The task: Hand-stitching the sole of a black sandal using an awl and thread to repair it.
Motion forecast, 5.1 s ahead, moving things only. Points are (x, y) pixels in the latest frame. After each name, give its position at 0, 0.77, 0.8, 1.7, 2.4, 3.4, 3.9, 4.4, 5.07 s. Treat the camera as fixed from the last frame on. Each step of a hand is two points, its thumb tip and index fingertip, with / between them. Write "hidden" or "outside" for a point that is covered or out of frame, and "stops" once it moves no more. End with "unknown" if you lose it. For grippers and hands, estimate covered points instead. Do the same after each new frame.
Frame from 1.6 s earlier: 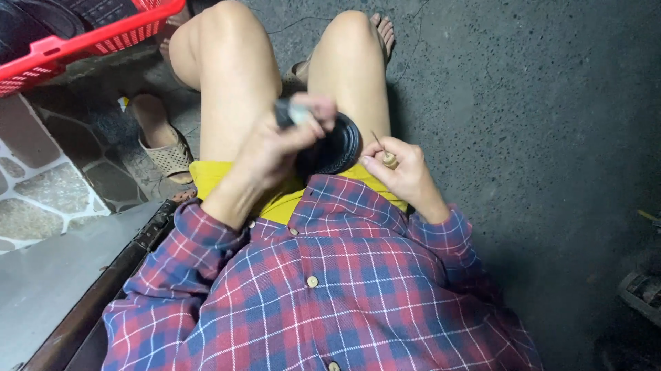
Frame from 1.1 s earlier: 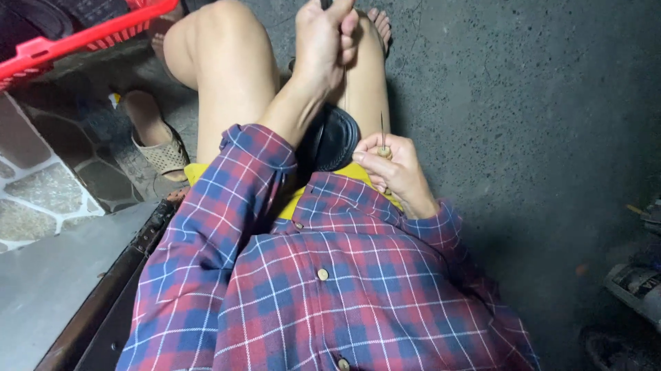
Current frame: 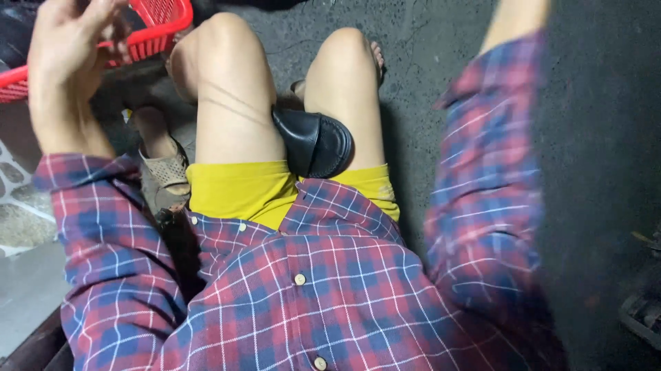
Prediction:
wooden-handled awl: hidden hidden hidden hidden hidden hidden (366, 179) (392, 185) (380, 195)
black thread: (229, 103) (225, 108) (225, 108) (225, 108) (225, 108) (233, 131) (235, 132) (241, 131) (237, 140)
left hand: (119, 6)/(108, 16) (343, 172)/(346, 128) (343, 172)/(345, 129) (344, 171)/(342, 135) (348, 166)/(329, 146) (307, 189)/(305, 187) (327, 170)/(327, 159) (333, 155)/(327, 138) (332, 181)/(324, 179)

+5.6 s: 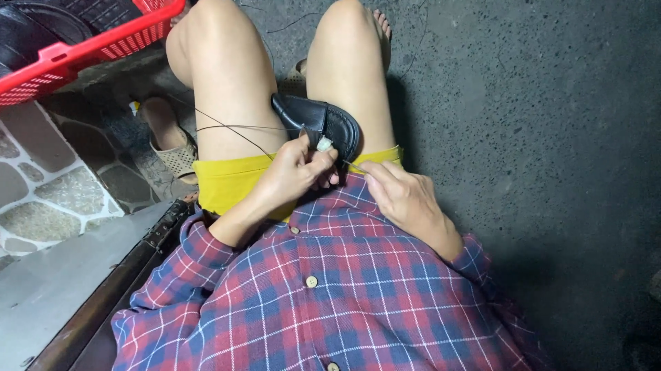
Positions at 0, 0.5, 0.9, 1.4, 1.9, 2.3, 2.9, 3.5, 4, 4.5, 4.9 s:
black leather sandal: (320, 126) (319, 122) (303, 120) (303, 120) (303, 120) (303, 120) (318, 123) (311, 119) (307, 121) (317, 128) (321, 130)
wooden-handled awl: (364, 171) (594, 142) (375, 159) (373, 147) (396, 161) hidden hidden (390, 160) hidden hidden hidden
black thread: (238, 131) (242, 131) (240, 130) (235, 86) (234, 105) (235, 115) (234, 121) (234, 121) (234, 121) (234, 121) (243, 135)
left hand: (334, 157)/(334, 158) (328, 150)/(328, 143) (331, 157)/(323, 160) (348, 15)/(352, 28) (344, 170)/(345, 168) (143, 70)/(127, 62) (346, 167)/(329, 146) (346, 163)/(329, 146) (346, 165)/(331, 144) (334, 175)/(318, 166) (321, 187)/(318, 186)
right hand: (370, 175)/(357, 166) (640, 114)/(631, 100) (358, 159)/(360, 157) (347, 157)/(353, 161) (377, 164)/(373, 156) (381, 167)/(363, 143) (382, 159)/(357, 142) (388, 166)/(359, 148) (369, 164)/(351, 153) (367, 175)/(356, 166) (364, 183)/(353, 175)

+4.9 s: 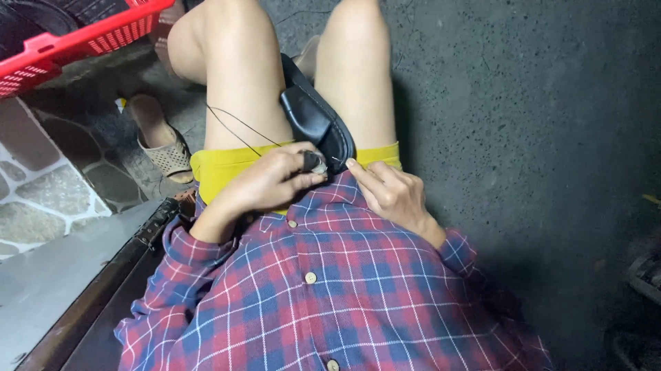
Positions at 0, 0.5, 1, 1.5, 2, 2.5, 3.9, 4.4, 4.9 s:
black leather sandal: (318, 124) (321, 118) (317, 113) (321, 122) (321, 122) (317, 123) (320, 122) (320, 120) (327, 140)
wooden-handled awl: hidden hidden (399, 184) (386, 186) (354, 185) hidden hidden (371, 171) (377, 165)
black thread: (240, 129) (243, 127) (250, 125) (253, 129) (250, 131) (243, 134) (234, 142) (347, 172) (338, 144)
left hand: (319, 180)/(316, 179) (325, 165)/(318, 159) (340, 160)/(339, 139) (311, 175)/(314, 166) (334, 169)/(323, 170) (326, 151)/(318, 164) (317, 154)/(311, 153) (305, 168)/(301, 170) (332, 54)/(322, 70)
right hand: (360, 176)/(350, 168) (364, 171)/(352, 161) (412, 203)/(390, 185) (361, 184)/(362, 176) (349, 190)/(345, 183) (357, 201)/(337, 187) (430, 172)/(424, 163) (352, 175)/(356, 160) (347, 174)/(346, 174)

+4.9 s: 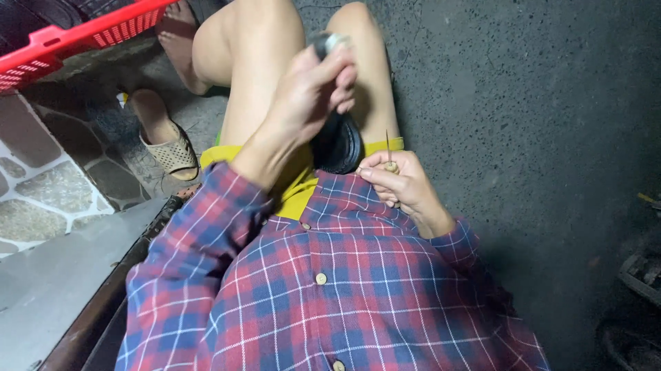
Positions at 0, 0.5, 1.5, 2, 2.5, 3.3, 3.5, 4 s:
black leather sandal: (337, 144) (337, 144) (337, 144) (336, 120) (336, 114) stops
black thread: (353, 144) (354, 122) (253, 79) (253, 79) (253, 79) (250, 81) (253, 93) (251, 104)
left hand: (354, 54)/(343, 70) (373, 12)/(371, 32) (335, 150)/(327, 135) (351, 173)/(340, 148) (357, 163)/(344, 143) (323, 161)/(315, 160) (339, 173)/(334, 171) (344, 165)/(344, 152)
right hand: (361, 174)/(360, 174) (362, 165)/(363, 167) (387, 173)/(365, 153) (391, 174)/(367, 153) (386, 169)/(368, 154) (379, 166)/(365, 157) stops

